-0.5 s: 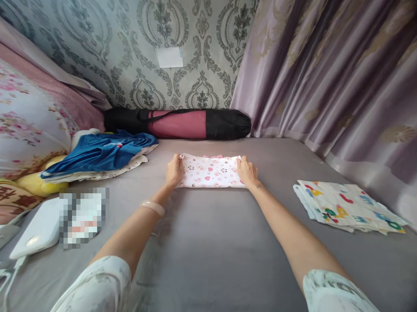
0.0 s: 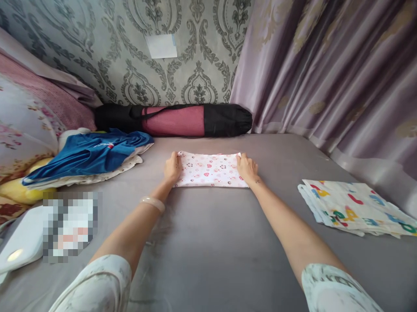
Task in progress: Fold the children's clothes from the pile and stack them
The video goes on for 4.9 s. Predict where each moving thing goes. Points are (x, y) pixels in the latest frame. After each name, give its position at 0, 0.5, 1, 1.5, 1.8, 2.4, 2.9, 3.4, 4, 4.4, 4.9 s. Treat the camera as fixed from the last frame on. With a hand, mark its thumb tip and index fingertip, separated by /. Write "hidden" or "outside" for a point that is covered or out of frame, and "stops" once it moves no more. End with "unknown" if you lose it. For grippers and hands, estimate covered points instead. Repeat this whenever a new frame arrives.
left hand: (179, 157)/(180, 158) (179, 166)/(173, 171) (179, 183)/(174, 180) (179, 177)/(176, 173) (200, 177)/(199, 169) (208, 183)/(200, 169) (208, 166)/(207, 158) (209, 166)/(208, 159) (212, 168)/(210, 160) (205, 166)/(200, 159) (195, 161)/(188, 156)
right hand: (238, 157)/(241, 159) (244, 164)/(245, 171) (242, 179)/(246, 184) (242, 175)/(246, 177) (214, 175)/(213, 167) (210, 180)/(211, 169) (211, 168)/(210, 159) (212, 168)/(210, 159) (216, 167)/(214, 159) (223, 165)/(227, 157) (229, 163)/(234, 156)

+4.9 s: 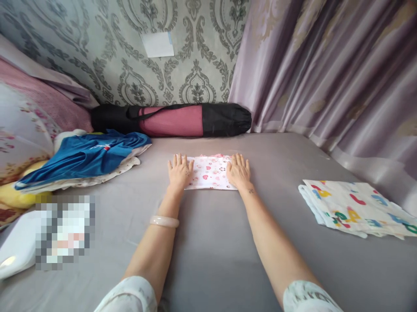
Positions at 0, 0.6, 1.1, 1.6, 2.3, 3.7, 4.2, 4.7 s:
left hand: (193, 162)/(186, 157) (188, 163)/(181, 159) (187, 163)/(186, 160) (181, 161)/(184, 157) (178, 158)/(183, 155) (163, 157)/(167, 155) stops
right hand: (229, 164)/(233, 156) (229, 163)/(232, 156) (225, 167)/(226, 159) (208, 168)/(211, 160) (197, 168)/(201, 159) (179, 167)/(181, 159) (173, 164)/(175, 157) (171, 175)/(174, 164)

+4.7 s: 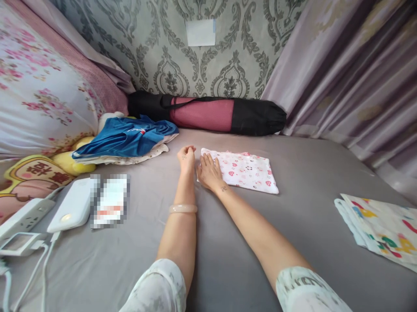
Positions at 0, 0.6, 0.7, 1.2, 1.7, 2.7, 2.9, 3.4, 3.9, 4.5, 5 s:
left hand: (190, 149)/(194, 146) (218, 160)/(219, 154) (218, 161)/(218, 155) (225, 160)/(225, 154) (230, 163)/(226, 156) (217, 159)/(214, 153) (218, 159)/(214, 153) (227, 162)/(224, 155) (213, 155)/(214, 156) (213, 156)/(213, 154) (213, 148)/(213, 143)
right hand: (198, 166)/(201, 156) (221, 164)/(223, 155) (221, 164)/(222, 155) (232, 163)/(233, 154) (235, 165)/(235, 156) (258, 164)/(260, 158) (257, 165)/(259, 159) (245, 163)/(246, 155) (255, 159)/(252, 156) (260, 165)/(257, 162) (273, 159)/(272, 156)

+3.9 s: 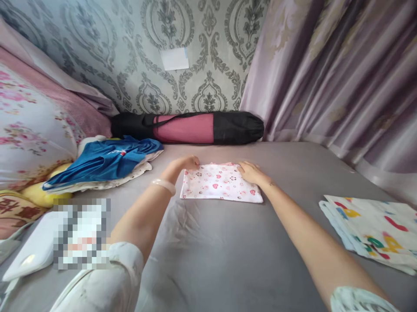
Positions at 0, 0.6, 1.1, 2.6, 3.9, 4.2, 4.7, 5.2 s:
white children's shirt with pink print: (219, 183) (220, 182) (220, 178) (220, 202) stops
left hand: (197, 169)/(199, 169) (196, 170)/(198, 167) (191, 163)/(193, 157) (207, 202)/(213, 189) (217, 193)/(216, 182) (219, 192)/(220, 182) (220, 193)/(220, 183) (214, 191)/(213, 182)
right hand: (238, 168)/(236, 165) (244, 173)/(241, 170) (252, 167)/(251, 164) (241, 203)/(235, 188) (220, 197)/(218, 184) (226, 193)/(224, 179) (229, 194)/(226, 181) (234, 194)/(233, 182)

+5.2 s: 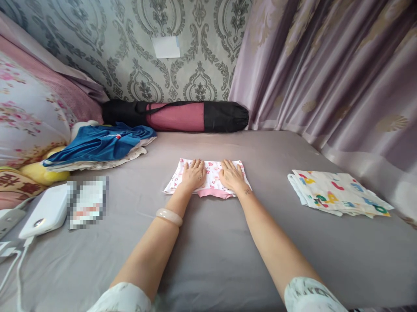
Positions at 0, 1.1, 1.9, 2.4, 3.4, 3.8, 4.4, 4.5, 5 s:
left hand: (205, 169)/(204, 162) (191, 169)/(187, 164) (196, 175)/(194, 168) (180, 177)/(187, 164) (173, 171)/(177, 160) (169, 169)/(173, 160) (165, 168)/(169, 159) (165, 168)/(169, 158) (201, 173)/(200, 166)
right hand: (222, 171)/(221, 162) (233, 169)/(236, 162) (220, 175)/(222, 167) (206, 173)/(210, 164) (196, 171)/(201, 163) (186, 171)/(192, 163) (172, 171)/(176, 163) (173, 171)/(176, 162) (205, 173)/(204, 164)

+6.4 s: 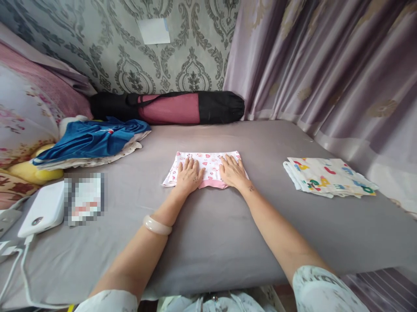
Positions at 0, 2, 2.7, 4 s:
white children's shirt with pink print: (208, 169) (207, 170) (240, 166) (339, 172)
left hand: (203, 169)/(199, 162) (181, 168)/(173, 167) unknown
right hand: (221, 165)/(221, 157) (236, 165)/(239, 166) (272, 163)/(274, 164) (379, 161)/(388, 156)

